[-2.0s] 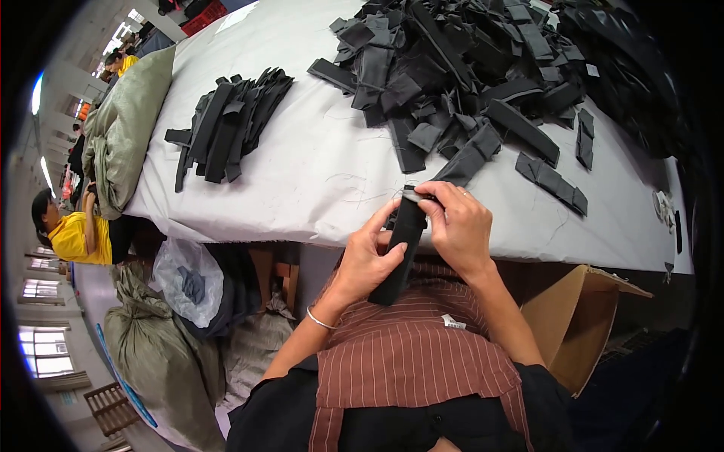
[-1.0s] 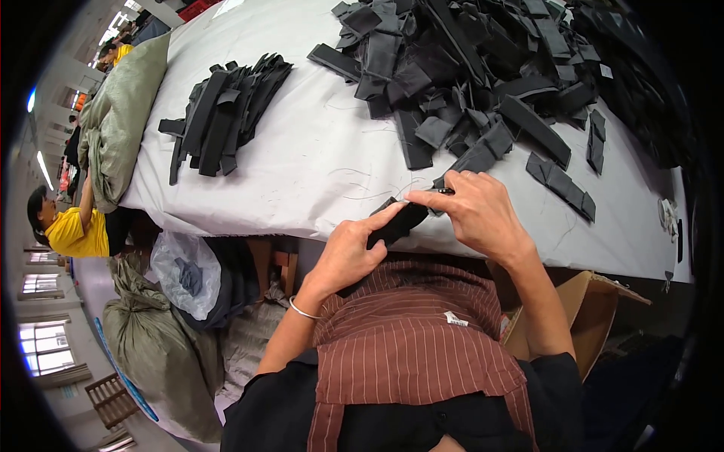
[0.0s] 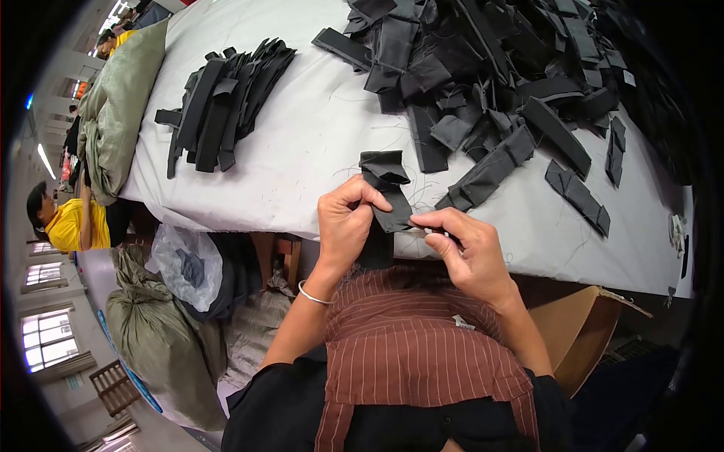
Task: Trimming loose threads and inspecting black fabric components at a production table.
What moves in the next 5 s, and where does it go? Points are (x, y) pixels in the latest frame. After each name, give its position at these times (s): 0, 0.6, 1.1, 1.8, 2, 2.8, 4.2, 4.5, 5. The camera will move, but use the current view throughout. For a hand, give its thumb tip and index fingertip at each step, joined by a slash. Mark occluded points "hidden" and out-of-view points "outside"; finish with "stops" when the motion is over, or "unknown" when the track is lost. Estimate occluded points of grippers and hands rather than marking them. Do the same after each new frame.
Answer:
black fabric strap: (385, 209) (390, 212) (397, 217) (403, 227) (403, 225) (400, 227) (410, 227) (412, 233) (412, 241)
thread snips with green ribbon: (433, 231) (429, 236) (439, 210) (425, 216) (439, 204) (453, 189) (445, 209) (459, 206) (460, 208)
left hand: (363, 209)/(381, 207) (371, 213)/(389, 212) (401, 218)/(391, 184) (406, 230)/(402, 185) (406, 234)/(403, 188) (349, 191)/(390, 187) (410, 223)/(407, 190) (405, 227)/(406, 193) (383, 203)/(404, 232)
right hand: (429, 235)/(419, 220) (420, 237)/(415, 228) (432, 213)/(429, 204) (420, 213)/(417, 207) (426, 208)/(424, 199) (434, 195)/(436, 169) (433, 212)/(433, 196) (440, 206)/(436, 197) (441, 207)/(441, 203)

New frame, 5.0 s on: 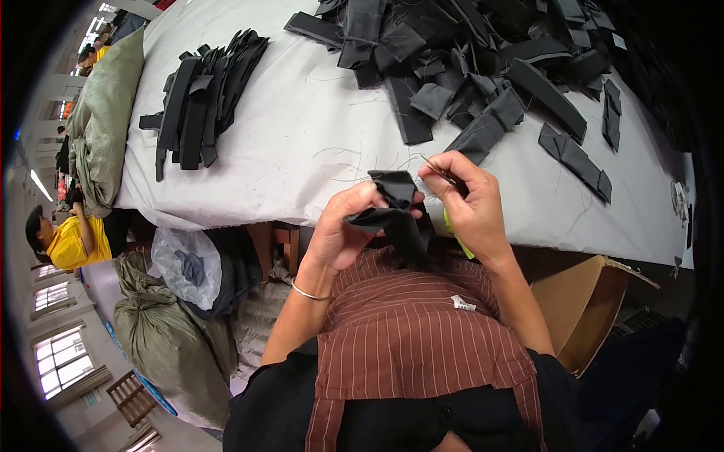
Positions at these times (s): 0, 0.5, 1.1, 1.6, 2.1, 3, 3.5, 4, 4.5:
black fabric strap: (398, 217) (397, 211) (400, 213) (402, 215) (408, 215) (391, 221) (399, 229) (398, 230) (385, 226)
thread snips with green ribbon: (448, 179) (452, 212) (446, 210) (461, 197) (471, 156) (428, 223) (434, 192) (440, 192) (440, 211)
left hand: (364, 179)/(390, 208) (402, 226)/(401, 177) (406, 226)/(410, 180) (406, 234)/(408, 190) (394, 249)/(387, 174) (378, 188)/(383, 210) (386, 203)/(388, 221) (384, 205)/(387, 221) (372, 198)/(379, 212)
right hand: (427, 178)/(427, 175) (443, 214)/(440, 201) (438, 213)/(441, 205) (434, 208)/(437, 189) (436, 158)/(446, 169) (407, 218)/(405, 208) (432, 200)/(434, 182) (437, 199)/(443, 189) (433, 217)/(442, 205)

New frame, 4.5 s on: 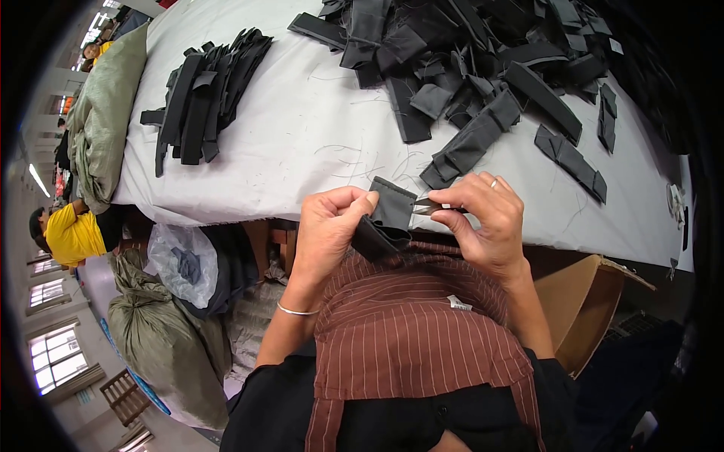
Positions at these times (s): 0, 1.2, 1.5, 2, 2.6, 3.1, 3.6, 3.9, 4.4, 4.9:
black fabric strap: (384, 221) (383, 223) (384, 223) (387, 229) (377, 173) (379, 176) (380, 175) (379, 175) (382, 176) (386, 178)
thread snips with green ribbon: (438, 207) (436, 200) (433, 202) (475, 190) (433, 216) (433, 214) (434, 213) (434, 212) (424, 213) (423, 212)
left hand: (372, 193)/(378, 208) (372, 197)/(375, 213) (371, 195)/(377, 212) (367, 233)/(369, 212) (376, 206)/(356, 201) (379, 208)/(360, 201) (378, 207)/(360, 200) (380, 207)/(360, 201) (380, 205)/(362, 200) (386, 209)/(371, 200)
right hand: (432, 212)/(440, 201) (435, 207)/(444, 193) (431, 207)/(440, 195) (455, 194)/(458, 182) (421, 216)/(423, 208) (421, 215)/(423, 207) (421, 216)/(422, 206) (424, 214)/(425, 208) (417, 217)/(425, 208) (416, 216)/(426, 208)

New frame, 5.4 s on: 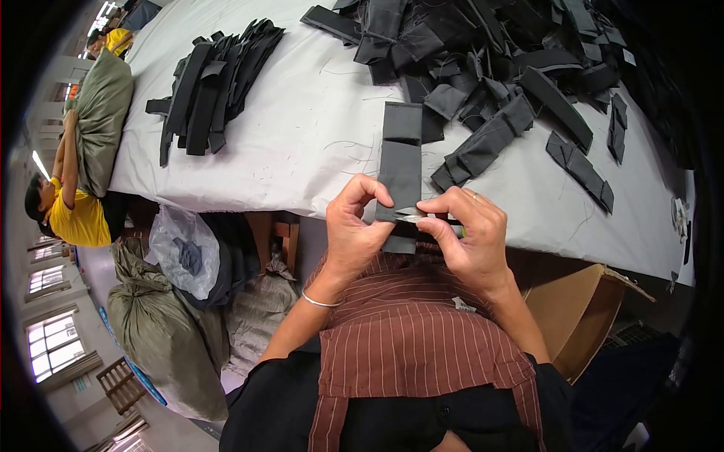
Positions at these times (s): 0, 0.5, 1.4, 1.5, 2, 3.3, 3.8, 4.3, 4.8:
black fabric strap: (400, 179) (395, 178) (404, 172) (407, 173) (410, 179) (414, 207) (421, 206) (392, 182) (398, 176)
thread snips with green ribbon: (425, 216) (456, 209) (430, 230) (431, 229) (450, 198) (439, 224) (453, 217) (498, 195) (496, 190)
left hand: (398, 211)/(381, 202) (393, 208)/(382, 200) (390, 193)/(381, 172) (390, 194)/(395, 181) (402, 207)/(399, 186) (405, 237)/(403, 221) (411, 237)/(410, 221) (382, 211)/(379, 196) (380, 202)/(378, 188)
right hand: (416, 221)/(428, 212) (427, 218)/(441, 200) (416, 221)/(424, 217) (418, 223)/(422, 218) (439, 194)/(442, 187) (429, 225)/(436, 213) (435, 212)/(444, 201) (471, 189)/(477, 169) (461, 179)/(463, 188)

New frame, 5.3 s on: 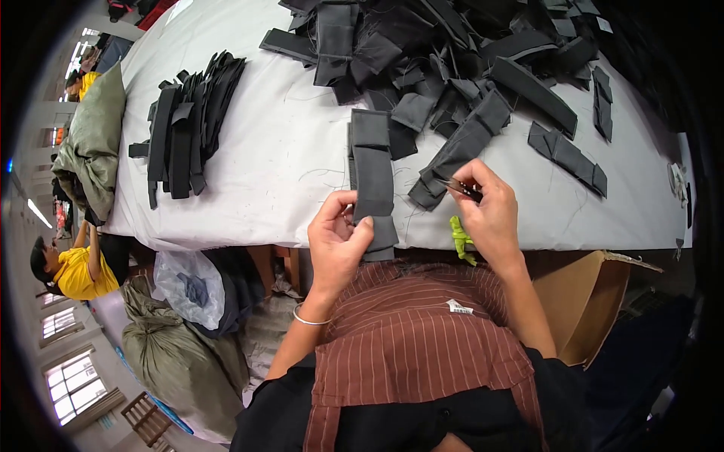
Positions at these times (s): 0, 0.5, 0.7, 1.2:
black fabric strap: (372, 184) (412, 186) (400, 194) (394, 203)
thread snips with green ribbon: (460, 189) (437, 202) (421, 216) (452, 194)
left hand: (372, 218)/(367, 197) (399, 206)/(389, 173) (394, 188)/(372, 152) (392, 187)/(374, 160)
right hand: (437, 188)/(446, 183) (421, 200)/(424, 178) (415, 211)/(414, 183) (438, 205)/(442, 181)

